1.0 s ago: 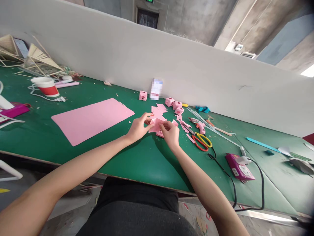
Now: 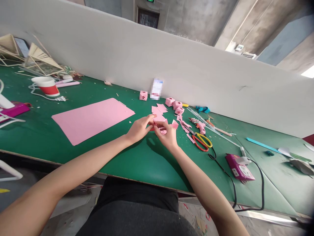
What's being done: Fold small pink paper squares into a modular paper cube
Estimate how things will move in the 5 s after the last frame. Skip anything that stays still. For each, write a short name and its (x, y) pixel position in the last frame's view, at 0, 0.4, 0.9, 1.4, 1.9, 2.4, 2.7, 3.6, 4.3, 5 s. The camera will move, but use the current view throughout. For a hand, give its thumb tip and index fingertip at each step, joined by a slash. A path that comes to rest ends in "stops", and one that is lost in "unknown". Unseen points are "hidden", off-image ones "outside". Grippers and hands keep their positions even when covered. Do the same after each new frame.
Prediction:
left hand: (152, 125)/(156, 117) (153, 126)/(155, 116) (156, 126)/(158, 118) (154, 127)/(161, 124) (155, 124)/(158, 117) (155, 122)/(154, 121) (155, 120)/(153, 122) (157, 127)/(155, 120) (156, 126)/(155, 121) (154, 124)/(152, 118)
right hand: (155, 126)/(153, 123) (160, 123)/(156, 124) (158, 126)/(156, 125) (157, 126)/(156, 127) (157, 126)/(157, 129) (157, 123)/(154, 129) (162, 119)/(157, 123) (157, 124)/(159, 126) (157, 127)/(157, 130) (159, 122)/(157, 125)

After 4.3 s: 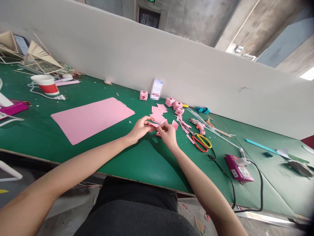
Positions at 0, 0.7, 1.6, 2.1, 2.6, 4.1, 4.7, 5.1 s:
left hand: (156, 127)/(155, 121) (154, 124)/(152, 118) (158, 131)/(157, 122) (154, 125)/(150, 117) (154, 128)/(152, 116) (156, 128)/(156, 119) (155, 127)/(157, 121) (155, 126)/(157, 121)

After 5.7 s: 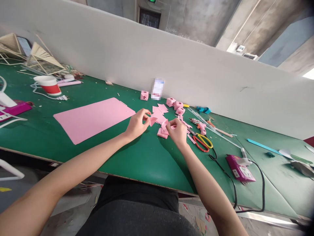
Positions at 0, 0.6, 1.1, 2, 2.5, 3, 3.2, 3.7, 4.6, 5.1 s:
small pink paper square: (153, 121) (157, 127) (158, 124) (156, 125) (156, 128) (152, 122) (156, 128) (155, 129) (156, 125) (155, 123)
left hand: (150, 119)/(151, 115) (154, 125)/(157, 119) (147, 121)/(151, 114) (156, 125)/(156, 115) (155, 125)/(157, 116) (151, 119)/(150, 111) (155, 124)/(156, 117) (154, 126)/(158, 117) (153, 122)/(153, 115) (151, 121)/(151, 115)
right hand: (168, 124)/(168, 125) (158, 125)/(158, 127) (162, 124)/(162, 127) (159, 125)/(157, 125) (158, 125)/(158, 127) (167, 123)/(167, 124) (158, 125)/(158, 125) (157, 127)/(157, 130) (160, 124)/(159, 124) (158, 125)/(157, 127)

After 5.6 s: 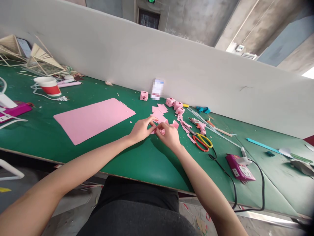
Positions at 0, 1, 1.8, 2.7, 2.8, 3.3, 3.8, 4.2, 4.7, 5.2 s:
small pink paper square: (156, 128) (156, 128) (156, 129) (158, 126) (158, 126) (158, 126) (150, 122) (150, 120) (152, 119) (155, 121)
left hand: (155, 127)/(157, 121) (155, 125)/(159, 119) (155, 125)/(158, 118) (157, 126)/(158, 119) (157, 126)/(158, 119) (157, 129)/(160, 122) (149, 120)/(149, 114) (146, 120)/(148, 114) (151, 120)/(152, 117) (155, 120)/(153, 118)
right hand: (157, 129)/(157, 130) (159, 127)/(160, 129) (158, 127)/(157, 129) (159, 127)/(158, 126) (159, 127)/(158, 127) (158, 129)/(157, 127) (175, 120)/(172, 119) (163, 129)/(167, 123) (163, 127)/(165, 118) (157, 129)/(158, 117)

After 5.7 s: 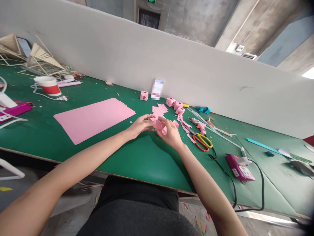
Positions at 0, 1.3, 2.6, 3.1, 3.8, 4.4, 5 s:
right hand: (157, 130)/(157, 118) (156, 133)/(154, 117) (155, 129)/(159, 129) (161, 125)/(157, 121) (159, 124)/(160, 122) (156, 128)/(159, 122) (158, 129)/(159, 118)

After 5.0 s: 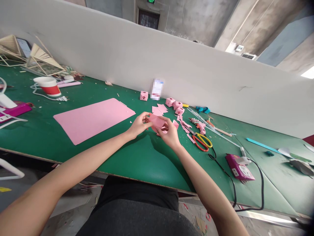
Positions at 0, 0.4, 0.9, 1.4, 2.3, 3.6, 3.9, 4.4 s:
right hand: (158, 129)/(158, 118) (164, 127)/(163, 116) (165, 124)/(159, 121) (157, 124)/(158, 119) (158, 126)/(157, 124) (158, 125)/(158, 126) (157, 126)/(158, 127) (163, 125)/(163, 126)

